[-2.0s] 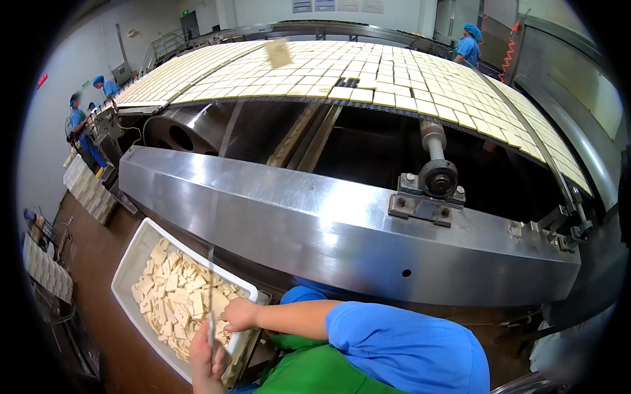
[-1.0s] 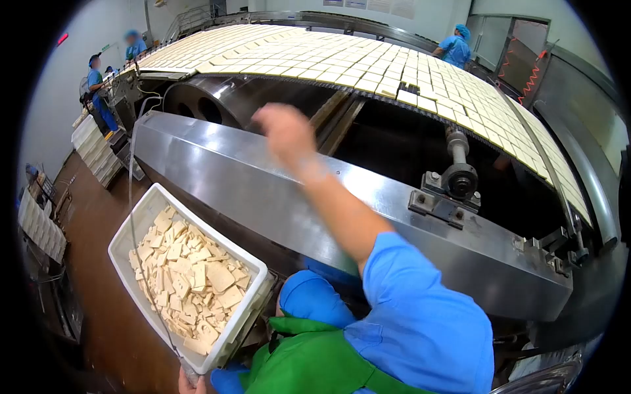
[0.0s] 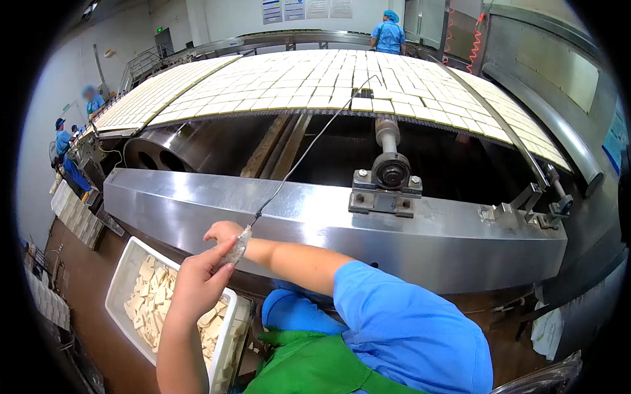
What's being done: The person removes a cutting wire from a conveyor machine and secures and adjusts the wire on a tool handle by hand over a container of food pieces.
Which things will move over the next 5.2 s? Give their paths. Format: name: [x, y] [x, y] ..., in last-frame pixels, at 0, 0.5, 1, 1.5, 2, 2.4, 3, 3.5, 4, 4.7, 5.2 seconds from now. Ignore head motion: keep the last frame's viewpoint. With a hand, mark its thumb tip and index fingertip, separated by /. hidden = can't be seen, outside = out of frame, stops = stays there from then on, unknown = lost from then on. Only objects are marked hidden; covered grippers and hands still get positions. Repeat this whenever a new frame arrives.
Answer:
long wire tool with wrapped handle: [271, 199] [237, 207] [172, 360] [177, 364] [175, 364] [178, 364] [174, 365] [174, 367] [175, 366] stops
left hand: [228, 269]/[231, 239] [223, 298]/[214, 264] [203, 383]/[187, 371] [209, 383]/[186, 371] [197, 373]/[185, 364] [197, 372]/[191, 366] stops
right hand: [214, 240]/[206, 239] [228, 246]/[218, 244] [197, 292]/[191, 292] [198, 349]/[196, 349] [199, 358]/[194, 358] [197, 360]/[193, 358] [195, 359]/[188, 356] [191, 364]/[186, 361] [192, 363]/[192, 362] [191, 362]/[194, 362] [196, 364]/[190, 361]

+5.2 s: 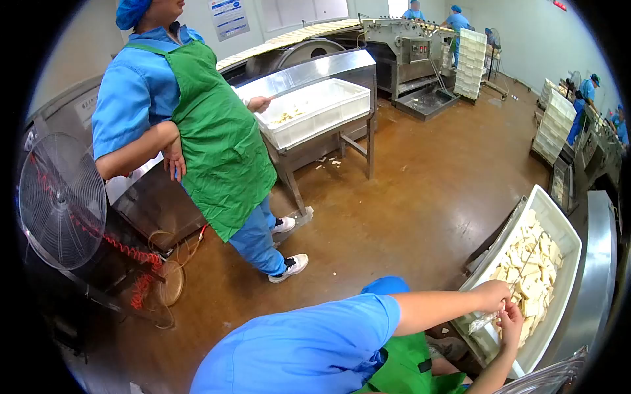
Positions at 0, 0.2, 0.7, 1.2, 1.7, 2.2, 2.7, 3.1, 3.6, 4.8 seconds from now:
long wire tool with wrapped handle: [513, 289] [513, 290] [515, 286] [514, 291] [511, 295] [510, 292] [511, 291] [510, 291] [496, 312] [508, 296]

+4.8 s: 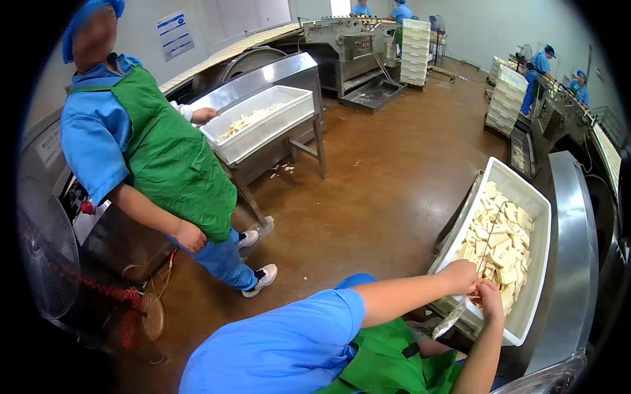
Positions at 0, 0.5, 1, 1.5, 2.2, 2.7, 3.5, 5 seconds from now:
left hand: [472, 285]/[468, 284] [473, 285]/[466, 284] [475, 285]/[467, 284] [471, 280]/[470, 281] [471, 281]/[472, 280] [471, 283]/[474, 284] [470, 285]/[475, 285] [478, 285]/[477, 276]

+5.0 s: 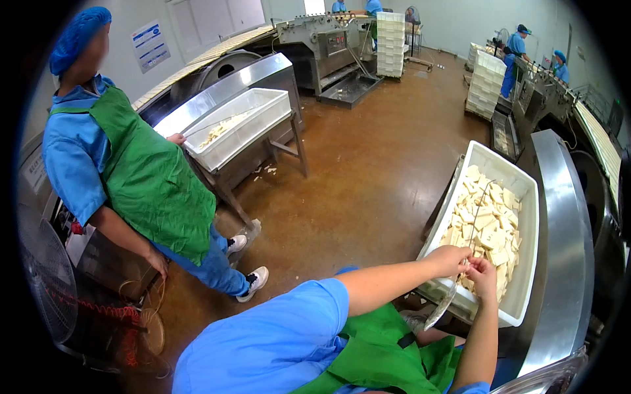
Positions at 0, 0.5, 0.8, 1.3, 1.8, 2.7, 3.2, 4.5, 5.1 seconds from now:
left hand: [467, 269]/[465, 260] [464, 269]/[467, 261] [462, 267]/[462, 263] [461, 267]/[461, 265] stops

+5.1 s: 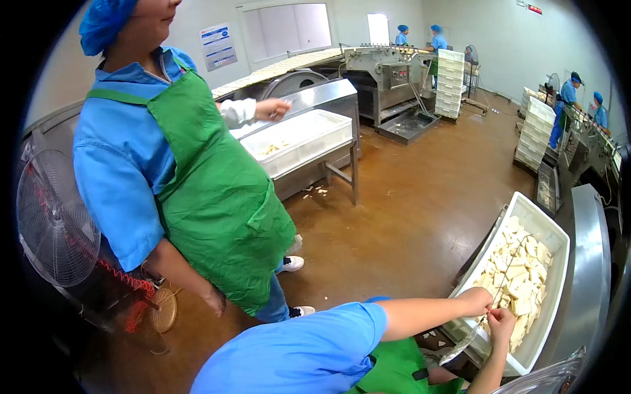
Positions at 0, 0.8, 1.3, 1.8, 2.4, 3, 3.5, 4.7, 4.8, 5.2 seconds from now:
left hand: [484, 311]/[484, 310] [487, 311]/[489, 308] [489, 315]/[490, 309] [489, 313]/[490, 308] [490, 310]/[492, 308] [489, 301]/[493, 299] [489, 310]/[493, 302] [486, 303]/[491, 301] [487, 300]/[493, 298] [485, 318]/[493, 307]
right hand: [492, 314]/[492, 314] [487, 317]/[489, 316] [486, 317]/[489, 314] [484, 318]/[486, 316] [485, 317]/[485, 317] [489, 315]/[488, 312] [487, 314]/[490, 312] [485, 318]/[486, 314] [488, 316]/[486, 313] [482, 325]/[483, 326]

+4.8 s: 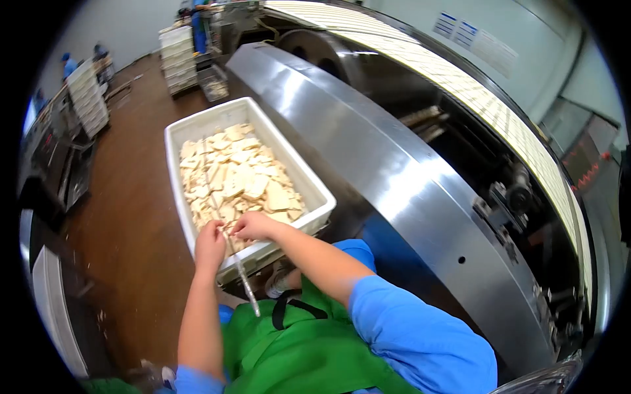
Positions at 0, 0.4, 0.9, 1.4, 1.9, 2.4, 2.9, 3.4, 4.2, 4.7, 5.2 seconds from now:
left hand: [218, 233]/[220, 225] [239, 239]/[232, 225] [235, 243]/[232, 229] [239, 247]/[234, 231] [235, 244]/[228, 230] [230, 245]/[227, 244] [232, 248]/[233, 247] [236, 245]/[233, 241] stops
right hand: [236, 238]/[234, 236] [247, 242]/[249, 242] [238, 239]/[239, 235] [239, 238]/[239, 235] [241, 242]/[236, 239] [242, 245]/[236, 242] [239, 233]/[239, 233] [234, 237]/[243, 235] [235, 228]/[245, 231] [233, 225]/[241, 225] [236, 231]/[246, 230]

